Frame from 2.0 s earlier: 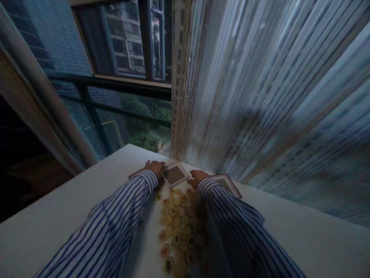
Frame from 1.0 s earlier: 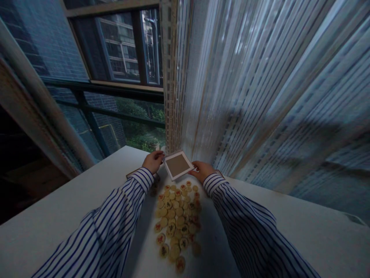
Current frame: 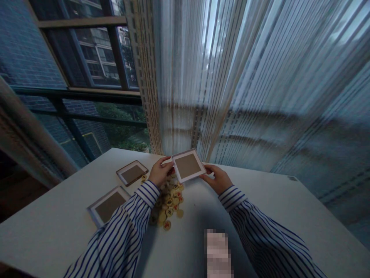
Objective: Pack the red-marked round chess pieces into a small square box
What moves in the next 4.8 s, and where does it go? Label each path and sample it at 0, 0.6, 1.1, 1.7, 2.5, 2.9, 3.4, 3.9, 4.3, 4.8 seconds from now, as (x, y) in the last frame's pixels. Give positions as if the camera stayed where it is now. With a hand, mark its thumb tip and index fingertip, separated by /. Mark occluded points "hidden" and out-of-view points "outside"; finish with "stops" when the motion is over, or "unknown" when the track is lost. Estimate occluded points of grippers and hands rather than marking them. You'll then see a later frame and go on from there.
small square white box: (188, 166) (208, 181) (219, 198) (221, 206) stops
smartphone with lit screen: (219, 257) (219, 257) (219, 257) (219, 257) (219, 257) (221, 274) (226, 276) outside stops
left hand: (173, 163)/(171, 157) (193, 179)/(193, 173) (207, 200)/(207, 192) (211, 210)/(210, 200) (203, 236)/(200, 223) (211, 259)/(213, 241) (216, 261)/(219, 245) (187, 247)/(190, 237) (161, 234)/(163, 225) (152, 228)/(155, 218)
right hand: (201, 176)/(201, 167) (222, 196)/(224, 187) (234, 216)/(235, 208) (234, 223)/(234, 216) (238, 241)/(234, 233) (232, 259)/(224, 249) (237, 262)/(228, 250) (228, 252)/(222, 242) (214, 247)/(208, 237) (194, 244)/(190, 237)

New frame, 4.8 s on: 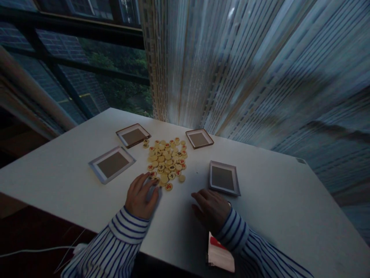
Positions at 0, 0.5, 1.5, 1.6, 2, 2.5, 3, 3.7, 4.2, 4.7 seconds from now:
round red-marked chess piece: (169, 186) (169, 186) (169, 186) (169, 186) (172, 185) (173, 188) (176, 194) (188, 196) (204, 194) (235, 185)
left hand: (155, 189)/(157, 180) (153, 189)/(158, 179) (151, 190)/(156, 179) (151, 190)/(156, 178) (148, 188)/(152, 177) (167, 190)/(171, 187) (174, 192)/(176, 190) (186, 193)/(186, 191) (197, 189)/(197, 188) (210, 184)/(211, 178)
right hand: (195, 206)/(191, 200) (175, 198)/(173, 192) (169, 191)/(169, 186) (170, 192)/(170, 186) (173, 189)/(175, 186) (173, 191)/(178, 189) (174, 199)/(183, 195) (188, 202)/(190, 196) (207, 199)/(205, 191) (235, 189)/(236, 183)

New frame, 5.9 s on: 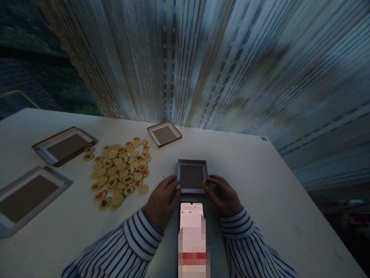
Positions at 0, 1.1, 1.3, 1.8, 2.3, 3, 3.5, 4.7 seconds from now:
left hand: (179, 188)/(181, 182) (178, 189)/(181, 183) (180, 188)/(183, 183) (187, 179)/(190, 175) (184, 179)/(186, 174) stops

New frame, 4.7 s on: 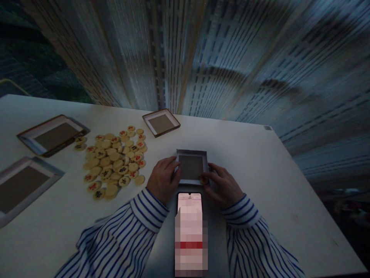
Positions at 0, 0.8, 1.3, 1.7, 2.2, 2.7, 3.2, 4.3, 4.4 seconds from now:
left hand: (179, 169)/(181, 164) (179, 169)/(181, 164) (178, 169)/(181, 164) (179, 170)/(182, 164) (179, 169)/(181, 164) (179, 169)/(181, 164) (175, 171)/(176, 164) (170, 185)/(173, 176) (169, 186)/(172, 177)

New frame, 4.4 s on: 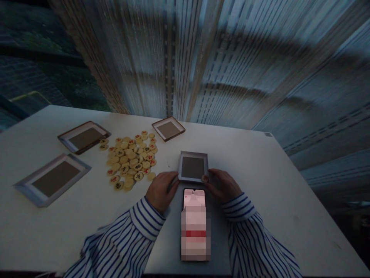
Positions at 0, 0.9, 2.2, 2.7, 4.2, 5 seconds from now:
round red-marked chess piece: (128, 182) (128, 182) (127, 177) (123, 181) (150, 184) (159, 186)
left hand: (177, 182)/(179, 174) (151, 198)/(153, 193) (122, 184)/(124, 177) (118, 178)/(123, 181) (146, 190)/(148, 181) (156, 192)/(156, 183)
right hand: (205, 181)/(206, 171) (200, 182)/(199, 176) (168, 183)/(167, 179) (159, 186)/(156, 181) (151, 189)/(149, 180) (161, 193)/(159, 182)

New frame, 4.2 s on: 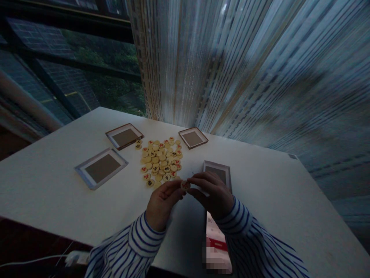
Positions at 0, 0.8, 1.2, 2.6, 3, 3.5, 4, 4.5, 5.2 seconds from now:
round red-marked chess piece: (185, 185) (195, 189) (207, 190) (230, 180) (226, 184) (224, 185) stops
left hand: (184, 190)/(182, 183) (193, 194)/(190, 186) (205, 191)/(202, 186) (205, 177)/(207, 172) (203, 177)/(208, 172) (203, 178)/(207, 173) (205, 179)/(209, 174) (205, 180)/(210, 175) (218, 189)/(221, 180)
right hand: (189, 190)/(187, 182) (198, 195)/(197, 185) (210, 196)/(208, 186) (232, 184)/(230, 177) (227, 186)/(226, 181) (225, 187)/(224, 183) (223, 190)/(222, 185) (223, 190)/(222, 186) (228, 194)/(227, 185)

